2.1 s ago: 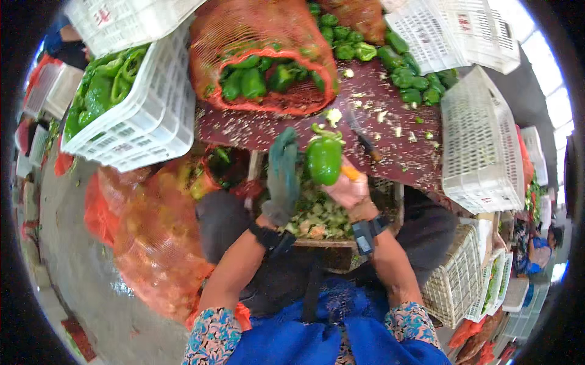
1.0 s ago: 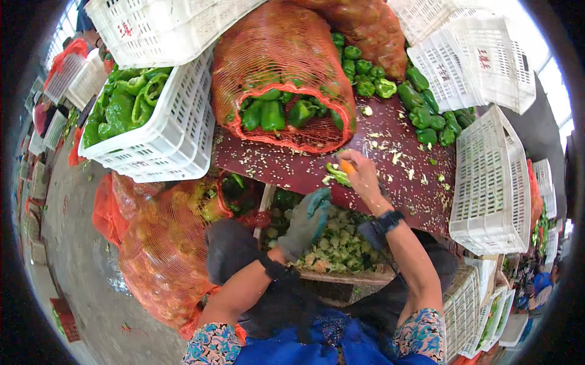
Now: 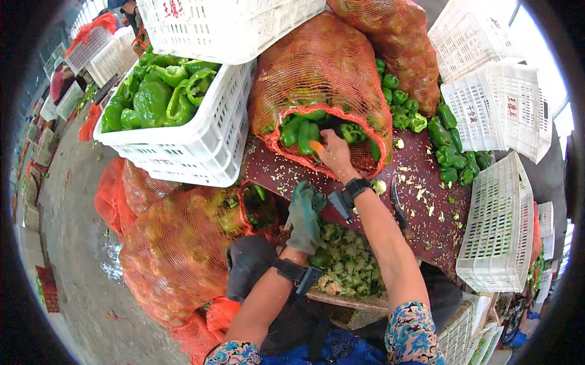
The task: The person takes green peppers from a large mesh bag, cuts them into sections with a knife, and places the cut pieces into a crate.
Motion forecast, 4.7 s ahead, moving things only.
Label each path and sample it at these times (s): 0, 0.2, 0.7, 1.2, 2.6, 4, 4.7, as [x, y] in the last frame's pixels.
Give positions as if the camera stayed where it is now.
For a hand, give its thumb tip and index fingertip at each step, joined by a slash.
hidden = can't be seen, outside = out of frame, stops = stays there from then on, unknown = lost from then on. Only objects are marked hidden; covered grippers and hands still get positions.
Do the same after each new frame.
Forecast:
curved knife: [398, 203] [398, 203] hidden hidden hidden [366, 215] [361, 222]
large green pepper: [308, 137] [308, 137] [308, 137] [308, 137] [327, 194] [350, 202] [355, 203]
left hand: [311, 192]/[307, 182] [310, 202]/[314, 194] [308, 190]/[316, 183] [308, 187]/[316, 181] [329, 192]/[309, 176] [342, 199]/[333, 192] [363, 218]/[348, 193]
right hand: [310, 143]/[323, 133] [302, 146]/[323, 125] [313, 114]/[328, 104] [298, 109]/[314, 112] [378, 189]/[376, 176] [367, 233]/[370, 222] [361, 236]/[368, 229]

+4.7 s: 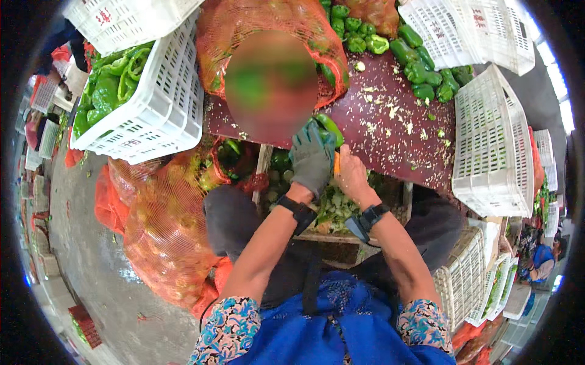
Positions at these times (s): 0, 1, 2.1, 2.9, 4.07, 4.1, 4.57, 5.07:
curved knife: [335, 151] [332, 146] [319, 146] [397, 137] [360, 136] [358, 136] [340, 133] [357, 143]
large green pepper: [324, 133] [320, 132] [320, 141] [397, 127] [382, 117] stops
green pepper: [248, 91] [248, 91] [248, 91] [248, 91] [245, 108] [245, 108] [262, 121] [339, 137]
left hand: [333, 145]/[312, 123] [307, 143]/[299, 125] [299, 144]/[309, 135] [292, 99]/[284, 75] [249, 122]/[234, 92] [248, 122]/[234, 90] [273, 110]/[263, 102] [331, 127]/[322, 116]
right hand: [338, 165]/[344, 156] [338, 155]/[331, 158] [317, 156]/[318, 154] [399, 146]/[391, 143] [360, 156]/[361, 148] [359, 156]/[361, 148] [343, 149]/[340, 145] [358, 158]/[353, 156]

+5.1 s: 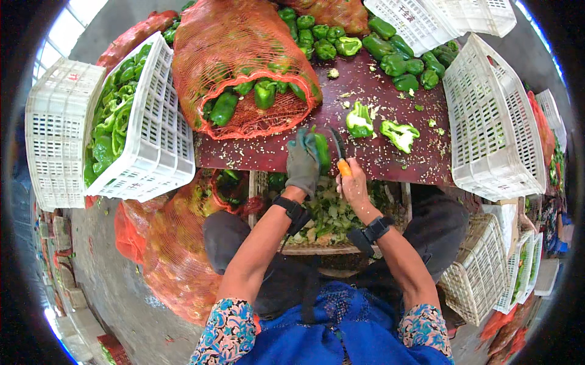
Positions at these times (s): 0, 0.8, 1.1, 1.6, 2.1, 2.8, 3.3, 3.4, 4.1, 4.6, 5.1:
curved knife: [340, 152] [327, 170] [326, 165] [331, 164] [374, 145] [374, 143] [368, 146] [352, 152] [328, 153] [329, 152] [324, 154]
green pepper: [319, 151] [318, 150] [319, 150] [297, 150] [353, 129] stops
green pepper: [223, 108] [223, 108] [223, 108] [223, 108] [223, 108] [227, 104] [292, 131] [312, 144] stops
left hand: [312, 142]/[303, 133] [315, 139]/[304, 138] [320, 152]/[300, 133] [294, 145]/[290, 138] [302, 113]/[291, 103] [240, 114]/[224, 94] [285, 127]/[288, 123] [307, 137]/[298, 131] [306, 145]/[296, 134] [302, 149]/[299, 141] [318, 150]/[296, 140]
right hand: [343, 168]/[338, 166] [327, 182]/[336, 172] [327, 180]/[332, 178] [337, 182]/[339, 173] [377, 157]/[370, 155] [374, 155]/[369, 160] [367, 163]/[363, 163] [354, 170]/[351, 168] [330, 172]/[333, 166] [330, 168]/[336, 161] [328, 173]/[336, 164]

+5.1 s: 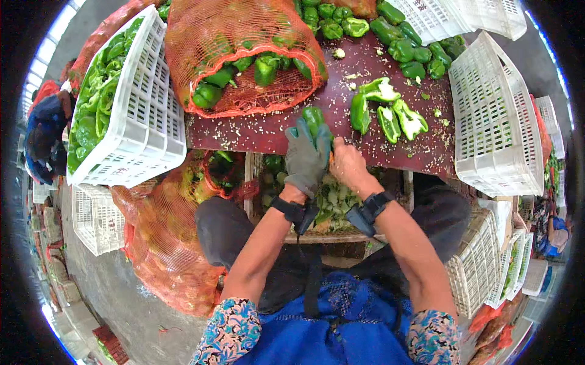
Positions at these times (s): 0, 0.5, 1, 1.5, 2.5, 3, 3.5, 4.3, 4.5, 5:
curved knife: [327, 137] [323, 138] [337, 147] [341, 145] [393, 119] [396, 120] [345, 141] [334, 140] [327, 154] [338, 148]
green pepper: [314, 124] [312, 124] [319, 136] [309, 139] [370, 104] stops
green pepper: [207, 95] [207, 95] [207, 95] [207, 95] [208, 109] [209, 117] [320, 129] [326, 125] [324, 125] [315, 133]
left hand: [322, 132]/[297, 120] [310, 132]/[296, 122] [300, 137]/[300, 128] [299, 139]/[300, 130] [220, 103]/[214, 101] [219, 124]/[200, 102] [314, 118]/[303, 103] [320, 116]/[307, 103] [312, 113]/[300, 102] [301, 130]/[297, 116]
right hand: [331, 157]/[339, 148] [327, 153]/[334, 152] [341, 164]/[339, 161] [347, 162]/[352, 154] [392, 145]/[400, 130] [391, 141]/[400, 130] [345, 160]/[349, 151] [335, 160]/[345, 151] [331, 173]/[339, 164] [343, 162]/[337, 165]

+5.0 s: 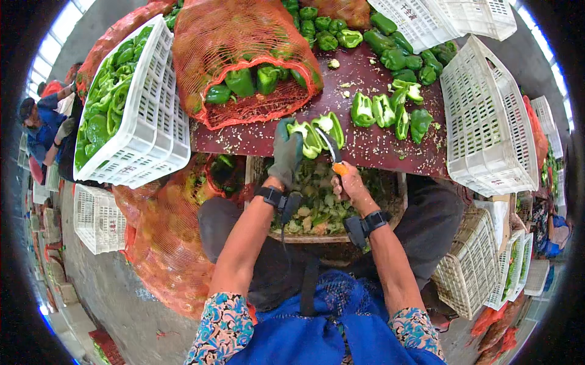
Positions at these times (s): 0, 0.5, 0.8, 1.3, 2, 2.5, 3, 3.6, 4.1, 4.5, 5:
curved knife: [333, 152] [344, 148] [377, 131] [385, 131] [385, 134] [330, 140] [329, 133] [332, 150] [324, 152] [338, 150] [368, 130]
green pepper: [311, 138] [315, 132] [364, 113] [363, 119] [363, 119] [363, 119] [363, 119] [363, 119] [363, 119] [363, 119] [376, 118]
broad green pepper: [240, 82] [240, 82] [240, 82] [238, 77] [237, 103] [310, 127] [315, 125] [319, 128] [305, 125] [296, 121] [345, 95]
left hand: [299, 135]/[294, 123] [304, 126]/[296, 112] [361, 113]/[341, 95] [252, 79]/[217, 79] [247, 113]/[221, 109] [307, 134]/[289, 134] [318, 139]/[295, 123] [321, 141]/[298, 123] [306, 129]/[290, 115] [295, 121]/[283, 108] [350, 104]/[334, 88]
right hand: [338, 166]/[333, 168] [348, 164]/[349, 160] [375, 147]/[380, 144] [380, 149]/[387, 143] [375, 150]/[380, 147] [329, 156]/[334, 147] [334, 152]/[338, 142] [330, 160]/[341, 154] [331, 168]/[331, 165] [342, 168]/[344, 166] [367, 150]/[365, 150]

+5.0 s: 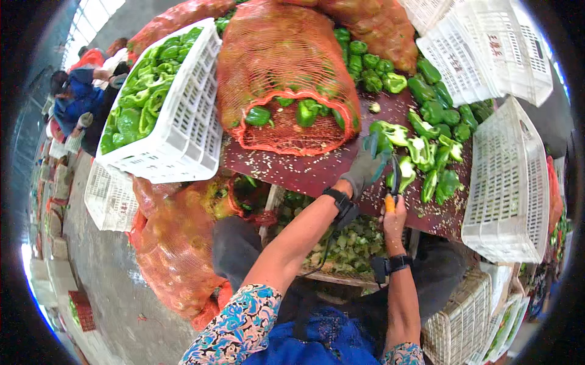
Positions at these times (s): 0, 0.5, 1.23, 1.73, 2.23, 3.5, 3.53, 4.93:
curved knife: [395, 182] [394, 185] [390, 185] [362, 183] [362, 171] [351, 196] [349, 197] [352, 191]
dark green pepper: [258, 116] [253, 116] [300, 146] [350, 175] stops
left hand: [383, 153]/[370, 133] [264, 113]/[248, 121] [293, 151]/[300, 133] [345, 172]/[334, 156] [349, 175]/[338, 156] [354, 163]/[336, 150] [354, 164]/[336, 149] [346, 179]/[334, 150]
right hand: [389, 200]/[388, 200] [388, 200]/[387, 203] [392, 199]/[387, 201] [358, 204]/[363, 196] [360, 186]/[366, 183] [347, 213]/[359, 207] [346, 213]/[357, 207] [357, 206]/[357, 202]

